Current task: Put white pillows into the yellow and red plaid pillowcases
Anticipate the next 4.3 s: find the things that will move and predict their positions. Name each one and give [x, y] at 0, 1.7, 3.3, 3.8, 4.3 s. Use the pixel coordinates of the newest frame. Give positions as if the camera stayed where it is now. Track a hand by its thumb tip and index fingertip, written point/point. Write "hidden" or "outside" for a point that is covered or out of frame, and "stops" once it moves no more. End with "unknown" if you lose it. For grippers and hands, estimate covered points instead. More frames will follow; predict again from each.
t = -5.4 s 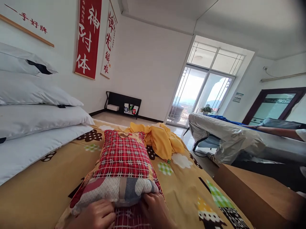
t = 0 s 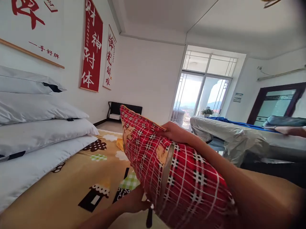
red plaid pillowcase: [165, 169] [131, 185] [134, 199] [134, 158] [128, 181]
white and grey patchwork pillow: [166, 172] [168, 168] [176, 192] [173, 164] [166, 177]
left hand: [152, 210]/[157, 192] [98, 164]/[92, 168] unknown
right hand: [157, 133]/[160, 136] [193, 188]/[191, 192] [206, 216]/[211, 228] [193, 171]/[193, 173] [197, 165]/[196, 165]

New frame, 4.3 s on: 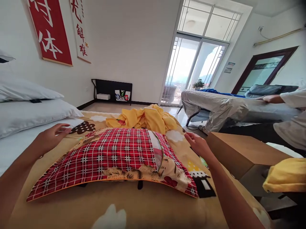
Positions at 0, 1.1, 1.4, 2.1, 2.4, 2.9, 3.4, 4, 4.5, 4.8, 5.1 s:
red plaid pillowcase: [119, 158] [114, 160] [115, 159] [116, 165] [118, 164] [116, 153] [117, 151] [117, 152] [119, 146] [114, 150] [114, 152]
white and grey patchwork pillow: [156, 149] [155, 158] [154, 150] [154, 154] [156, 153] [157, 154] [157, 155] [156, 154] [155, 151] [153, 153] [154, 156]
left hand: [71, 131]/[69, 129] [148, 142]/[151, 139] [149, 142]/[152, 139] [148, 141]/[151, 138] [150, 143]/[150, 136] [152, 146]/[151, 140] [151, 152]/[149, 155] [153, 155]/[149, 156] [149, 129]/[151, 131] [145, 135]/[150, 136] [146, 135]/[149, 136]
right hand: [185, 136]/[184, 135] [155, 140]/[150, 139] [157, 169]/[157, 171] [153, 187]/[154, 188] [152, 182]/[156, 185] [152, 130]/[149, 130] [150, 137]/[147, 138] [150, 137]/[147, 137] [150, 133]/[149, 136] stops

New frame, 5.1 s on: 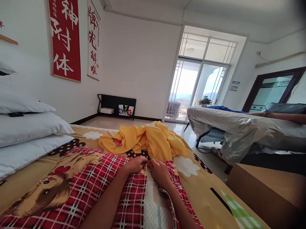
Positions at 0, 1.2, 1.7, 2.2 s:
red plaid pillowcase: [98, 188] outside outside [96, 228]
white and grey patchwork pillow: [155, 205] outside outside outside
left hand: [145, 165]/[149, 167] [146, 139]/[153, 140] [140, 139]/[149, 142] [126, 126]/[136, 127]
right hand: [150, 163]/[149, 166] [162, 149]/[161, 152] [161, 177]/[161, 185] [147, 207]/[150, 214]

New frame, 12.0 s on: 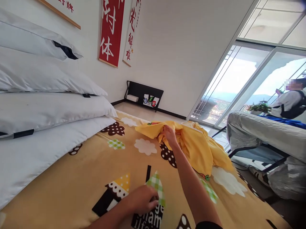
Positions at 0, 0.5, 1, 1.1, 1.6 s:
yellow pillowcase with carrot print: [157, 130] [181, 167] [149, 214] [149, 220] outside
right hand: [164, 128]/[160, 125] [265, 135]/[246, 135] outside/[225, 223] outside/[199, 209] outside

